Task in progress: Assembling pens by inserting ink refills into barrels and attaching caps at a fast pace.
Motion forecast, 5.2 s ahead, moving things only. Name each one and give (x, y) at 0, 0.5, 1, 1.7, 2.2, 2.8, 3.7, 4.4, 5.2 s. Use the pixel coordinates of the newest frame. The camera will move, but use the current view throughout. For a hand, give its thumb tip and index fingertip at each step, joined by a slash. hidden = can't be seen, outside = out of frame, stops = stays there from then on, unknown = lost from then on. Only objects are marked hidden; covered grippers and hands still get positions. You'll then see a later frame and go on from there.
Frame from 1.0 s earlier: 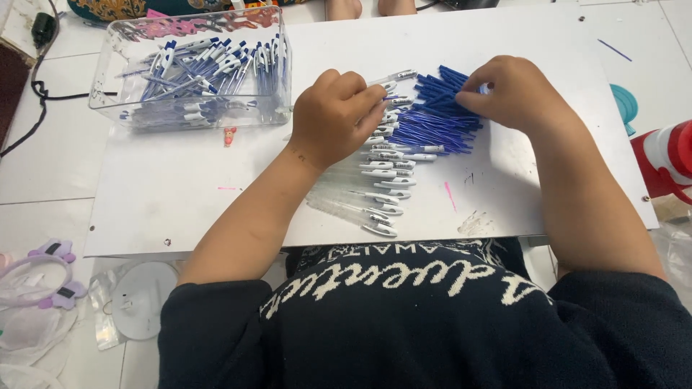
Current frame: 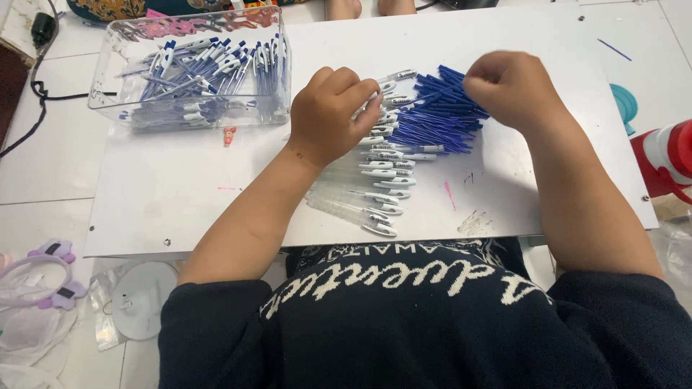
clear pen with white clip and blue top: (377, 98) (410, 96) (409, 103) (409, 106) hidden hidden (229, 30) (272, 39) (333, 51)
left hand: (374, 93)/(373, 97) (384, 110)/(408, 88) (415, 133)/(414, 133) (391, 113)/(401, 105) (374, 91)/(364, 68) (262, 52)/(241, 94) (257, 60)/(241, 61) (265, 86)/(250, 87) (311, 68)/(309, 54)
right hand: (477, 84)/(466, 93) (432, 87)/(422, 79) (423, 100)/(401, 125) (439, 78)/(419, 108) (497, 49)/(498, 57) (488, 55)/(496, 61) (513, 25)/outside (471, 63)/(492, 22) (443, 77)/(438, 57)

